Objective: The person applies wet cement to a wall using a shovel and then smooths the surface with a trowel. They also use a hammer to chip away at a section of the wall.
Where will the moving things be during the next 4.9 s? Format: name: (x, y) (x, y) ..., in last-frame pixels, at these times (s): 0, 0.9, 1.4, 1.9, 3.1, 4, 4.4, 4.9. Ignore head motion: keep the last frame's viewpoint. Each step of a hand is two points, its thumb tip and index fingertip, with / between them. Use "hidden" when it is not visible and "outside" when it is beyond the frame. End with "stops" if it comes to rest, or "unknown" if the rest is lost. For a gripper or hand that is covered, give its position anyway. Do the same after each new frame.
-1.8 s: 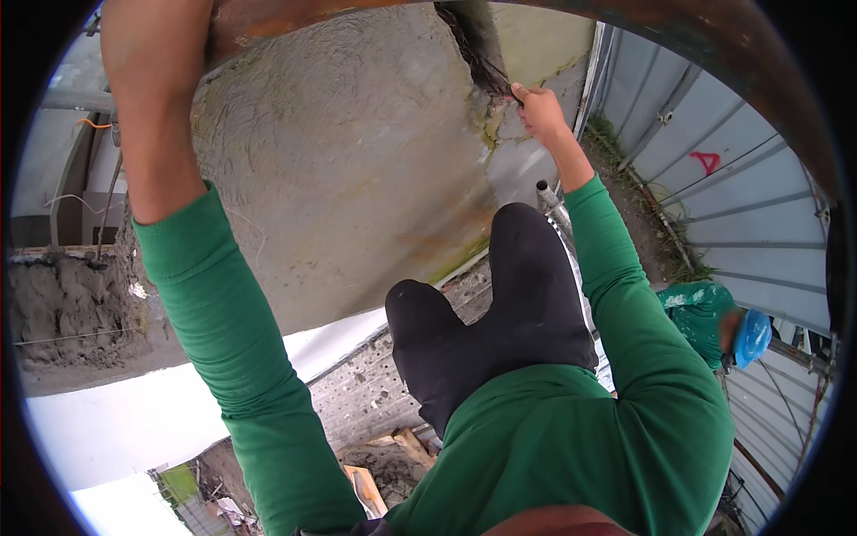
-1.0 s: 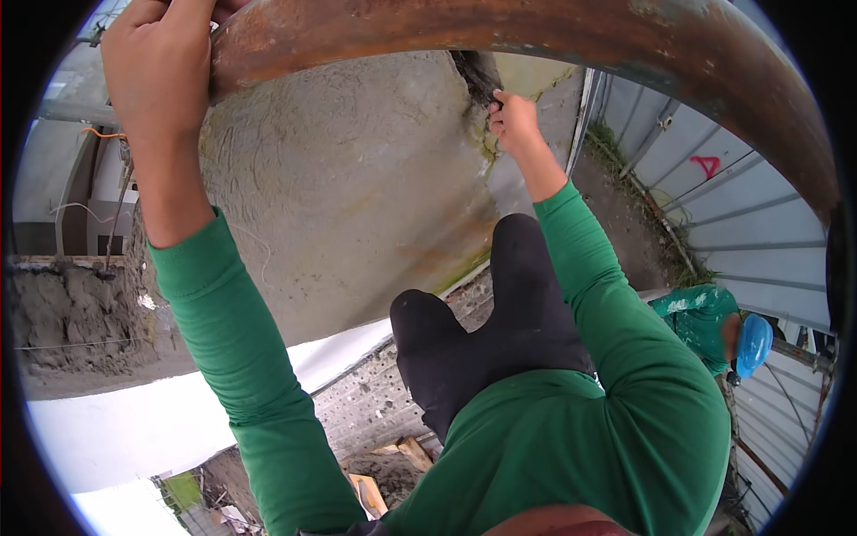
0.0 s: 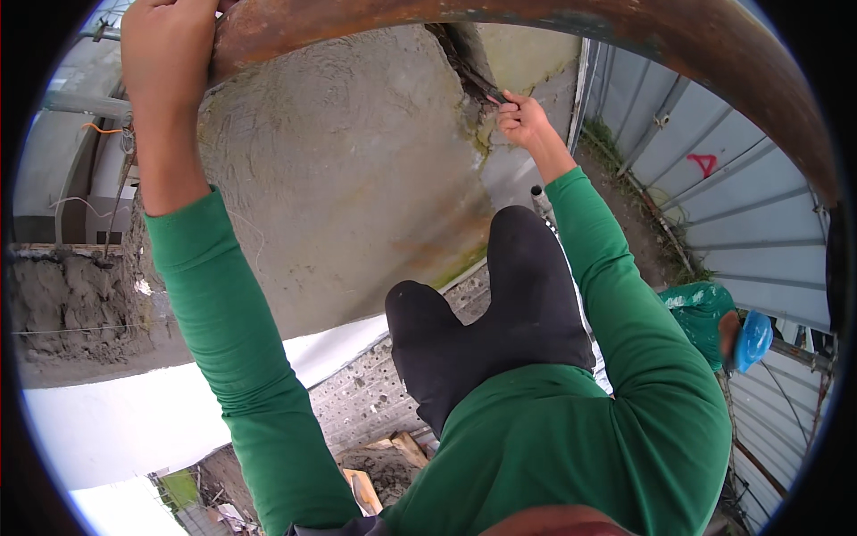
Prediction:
metal chisel: (491, 92) (442, 111) hidden hidden hidden (259, 531) outside (348, 459)
left hand: outside (203, 132)/(203, 122) (377, 341)/(369, 336) (370, 315)/(367, 308) (409, 474)/(422, 468) (262, 524)/(261, 508) outside (338, 456)/(340, 447)
right hand: (500, 91)/(495, 95) (442, 139)/(444, 104) unknown

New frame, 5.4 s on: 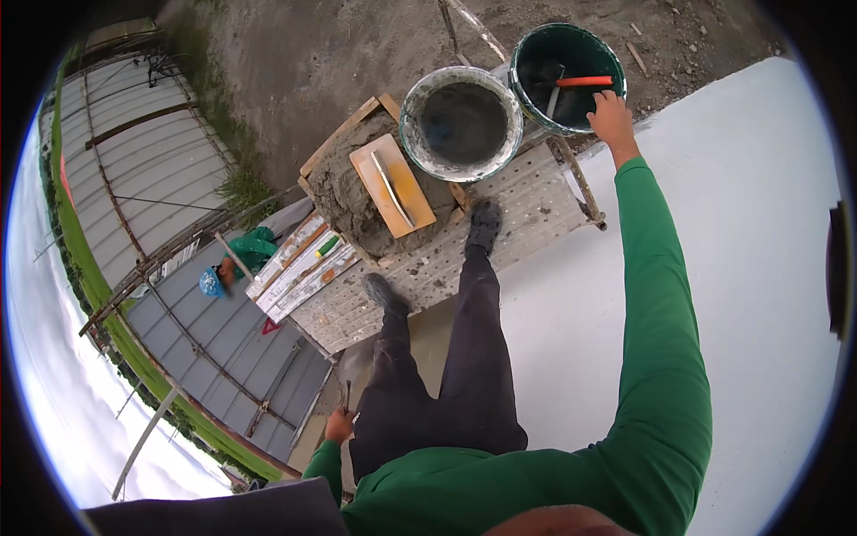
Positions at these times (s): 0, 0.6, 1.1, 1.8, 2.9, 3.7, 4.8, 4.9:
metal chisel: (345, 406) (355, 420) (358, 386) hidden (262, 380) (234, 443) (260, 453) (261, 455)
claw hammer with orange grip: (577, 82) (567, 104) (572, 86) (307, 360) (286, 440) (371, 405) (299, 419) (300, 418)
left hand: (352, 411)/(346, 413) (364, 426)/(359, 432) (365, 393)/(361, 398) (315, 357)/(354, 354) (283, 433)/(287, 429) (379, 392)/(383, 398) (297, 409)/(298, 412) (296, 409)/(297, 411)
right hand: (595, 118)/(600, 98) (583, 110)/(587, 105) (597, 108)/(612, 109) (336, 368)/(343, 361) (252, 376)/(260, 381) (234, 444)/(237, 438) (255, 449)/(257, 449) (255, 452)/(258, 452)

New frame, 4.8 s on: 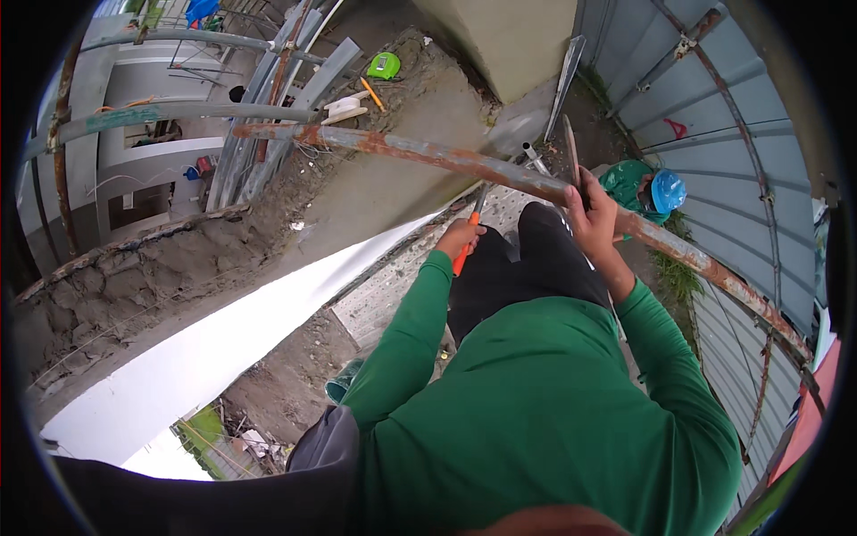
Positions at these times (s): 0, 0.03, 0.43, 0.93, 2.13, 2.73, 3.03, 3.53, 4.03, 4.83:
metal chisel: (573, 158) (559, 171) (509, 135) (501, 103) (491, 86) (492, 85) (491, 84) (495, 83) (492, 82) (496, 90)
claw hammer with orange grip: (473, 225) (475, 222) (498, 192) (503, 171) (486, 145) (489, 148) (489, 150) (490, 145) (494, 151) (492, 157)
left hand: (483, 230)/(475, 234) (488, 227)/(479, 232) (509, 191)/(504, 194) (511, 171)/(510, 178) (497, 149)/(484, 153) (493, 147)/(482, 153) (494, 148)/(481, 154) (497, 146)/(486, 152) (501, 155)/(490, 156) (499, 160)/(489, 159)
right hand: (570, 189)/(578, 170) (556, 200)/(564, 178) (523, 166)/(521, 168) (500, 97)/(493, 99) (492, 80)/(489, 84) (492, 80)/(491, 82) (492, 79)/(490, 81) (497, 79)/(493, 80) (496, 77)/(487, 80) (497, 85)/(489, 88)

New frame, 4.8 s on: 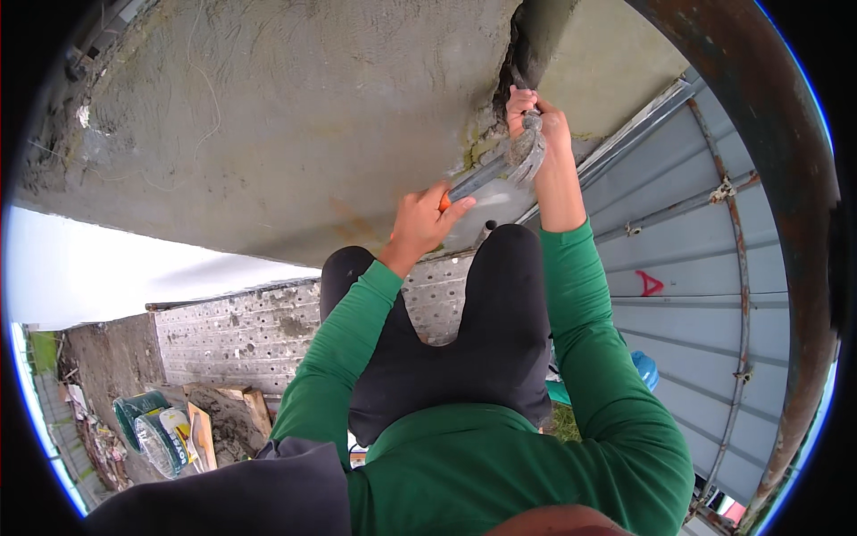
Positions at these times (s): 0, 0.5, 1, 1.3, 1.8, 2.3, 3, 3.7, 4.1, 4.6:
metal chisel: (524, 92) (523, 90) (522, 77) (519, 79) (515, 78) (512, 74) (518, 78) (518, 85) (513, 95) (519, 96)
claw hammer with orange grip: (459, 190) (466, 189) (478, 157) (477, 153) (490, 168) (467, 144) (477, 160) (462, 165) (444, 176) (443, 183)
left hand: (471, 199)/(451, 194) (477, 202)/(455, 201) (492, 172)/(464, 176) (494, 168)/(464, 170) (494, 172)/(461, 172) (482, 158)/(449, 170) (489, 167)/(453, 170) (474, 174)/(441, 183) (456, 184)/(428, 196) (455, 190)/(430, 201)
right hand: (531, 87)/(515, 85) (530, 83)/(515, 84) (529, 68)/(519, 70) (527, 70)/(517, 70) (522, 69)/(514, 69) (525, 78)/(515, 74) (525, 72)/(516, 70) (524, 87)/(515, 87) (521, 98)/(506, 94) (529, 99)/(512, 96)

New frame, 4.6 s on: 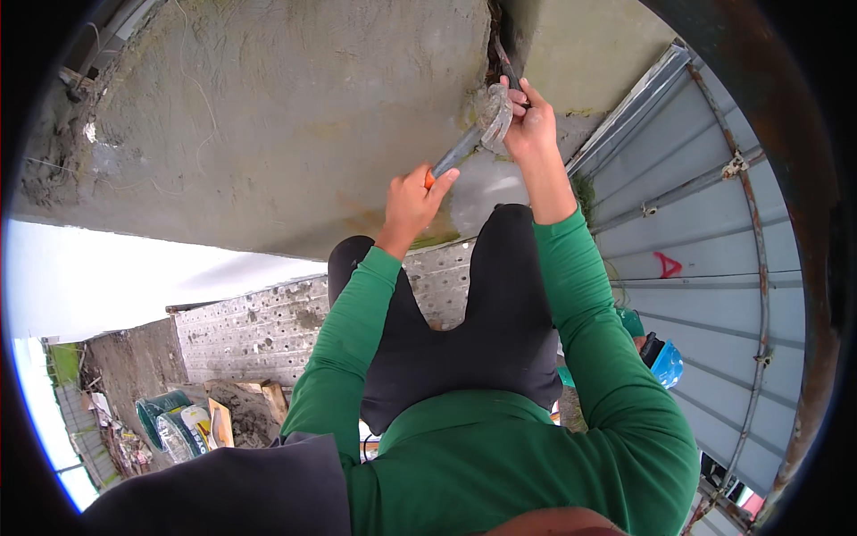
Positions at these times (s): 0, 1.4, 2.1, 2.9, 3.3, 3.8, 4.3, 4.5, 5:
metal chisel: (512, 75) (581, 148) (580, 149) (606, 179) (587, 198) (583, 195) stops
claw hammer with orange grip: (442, 166) (465, 189) (462, 181) (472, 179) (457, 182) (469, 182) (489, 187) (451, 188) (481, 175)
left hand: (453, 172)/(430, 184) (477, 190)/(458, 194) (483, 180)/(462, 192) (486, 181)/(462, 192) (476, 186)/(455, 194) (481, 185)/(462, 194) (504, 188)/(476, 195) (465, 189)/(447, 202) (496, 175)/(473, 186)
right hand: (522, 76)/(504, 75) (565, 155)/(559, 173) (568, 156)/(562, 175) (592, 171)/(586, 185) (583, 189)/(576, 199) (572, 188)/(569, 196) stops

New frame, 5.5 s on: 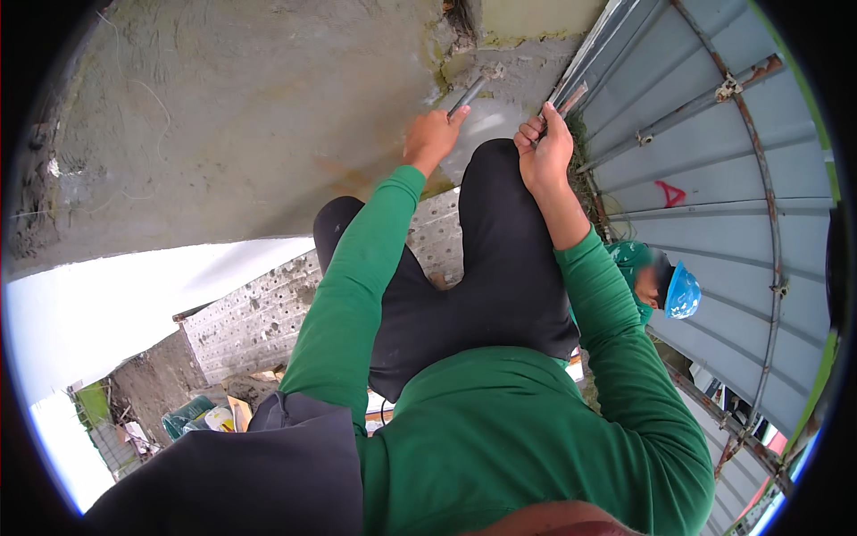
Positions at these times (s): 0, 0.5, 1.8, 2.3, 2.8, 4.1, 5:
metal chisel: (562, 110) (561, 107) (547, 101) (552, 111) (545, 110) (461, 38) (456, 38)
claw hammer with orange grip: (449, 117) (458, 99) (433, 143) (426, 150) (421, 152) (418, 155) (431, 162)
left hand: (466, 109)/(445, 132) (478, 92)/(456, 116) (450, 139)/(440, 160) (438, 134)/(431, 140) (434, 136)/(423, 143) (434, 141)/(426, 146) (447, 140)/(440, 147)
right hand: (547, 106)/(548, 117) (546, 103)/(545, 113) (549, 106)/(534, 104) (550, 108)/(543, 109) (544, 106)/(536, 109) (468, 49)/(454, 55) (466, 32)/(452, 35)

